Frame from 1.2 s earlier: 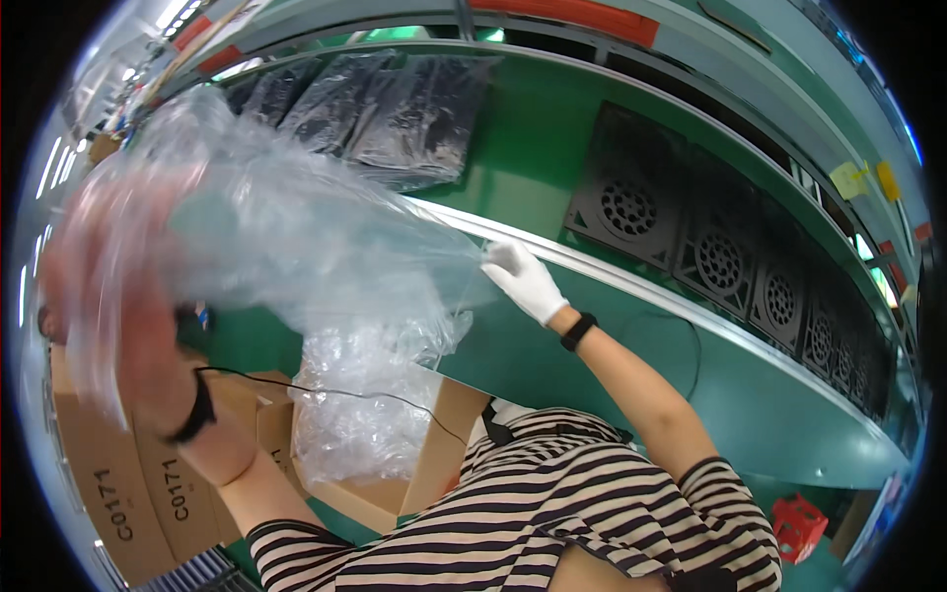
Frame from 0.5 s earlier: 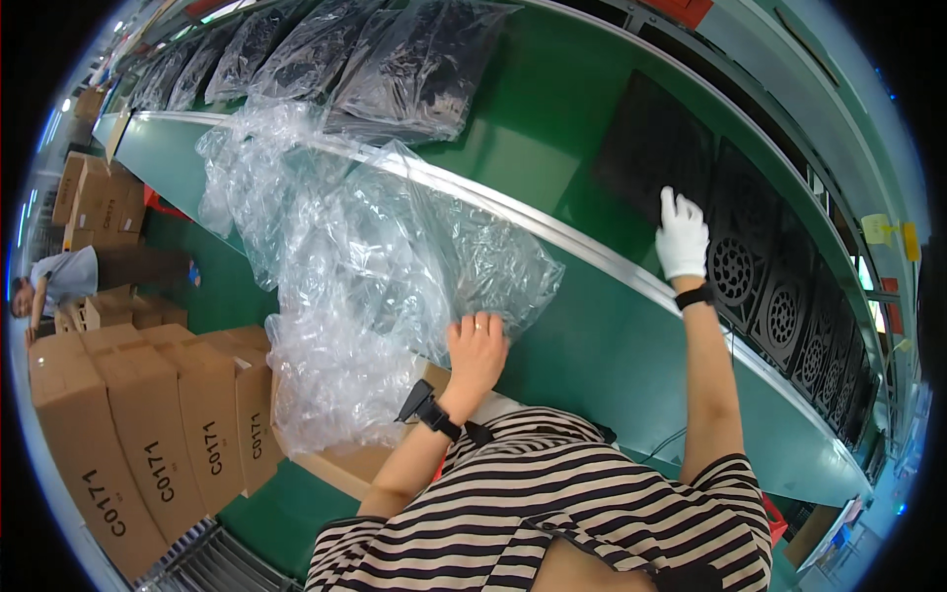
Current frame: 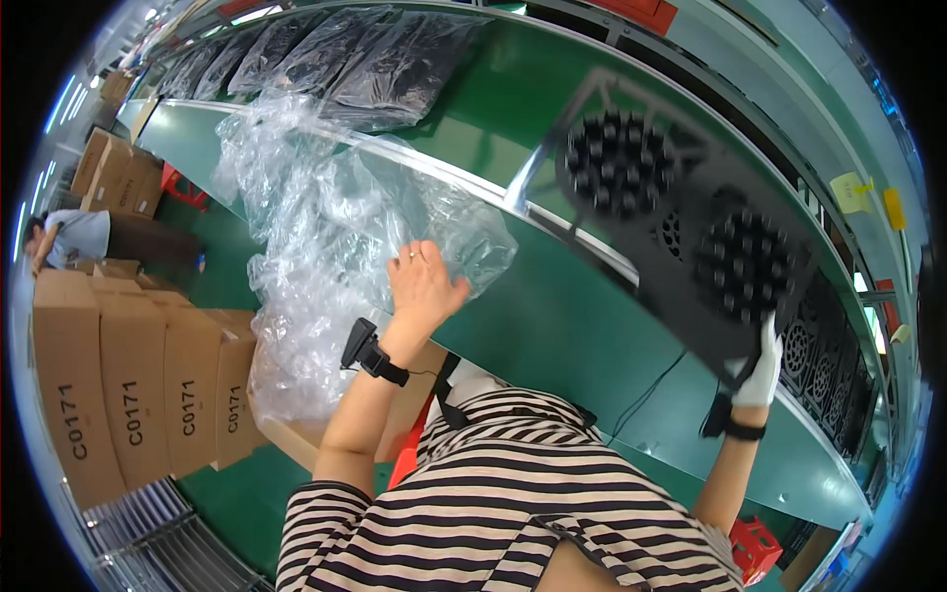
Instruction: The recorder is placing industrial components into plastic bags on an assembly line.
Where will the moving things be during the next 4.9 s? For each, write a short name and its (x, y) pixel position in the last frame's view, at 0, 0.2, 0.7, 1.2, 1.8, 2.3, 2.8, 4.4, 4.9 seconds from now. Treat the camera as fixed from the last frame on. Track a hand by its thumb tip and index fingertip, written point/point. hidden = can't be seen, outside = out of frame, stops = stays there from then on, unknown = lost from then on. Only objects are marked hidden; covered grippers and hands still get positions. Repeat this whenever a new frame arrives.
black panel with two round grilles: (676, 225) (645, 343) (580, 351) (582, 368) (602, 340) (601, 252) (569, 200) (548, 113) (542, 114)
clear plastic bag: (429, 229) (429, 237) (466, 249) (454, 238) (516, 210) (581, 175) (558, 158) (549, 107) (544, 116)
clear plastic bag: (269, 160) (269, 160) (269, 160) (269, 160) (269, 160) (269, 160) (269, 160) (269, 160) (246, 132)
left hand: (450, 263)/(437, 263) (428, 274)/(420, 262) (457, 297)/(444, 299) (512, 255)/(502, 254) (579, 253)/(573, 246) (589, 283)/(586, 279) (593, 318)/(600, 307) (299, 215)/(265, 212) (226, 148)/(232, 146)
right hand: (772, 316)/(756, 304) (738, 408)/(727, 394) (660, 391)/(647, 388) (606, 405)/(606, 382) (613, 402)/(617, 375) (599, 351)/(608, 325) (586, 311)/(593, 289) (557, 175)/(554, 148) (503, 255)/(502, 222)

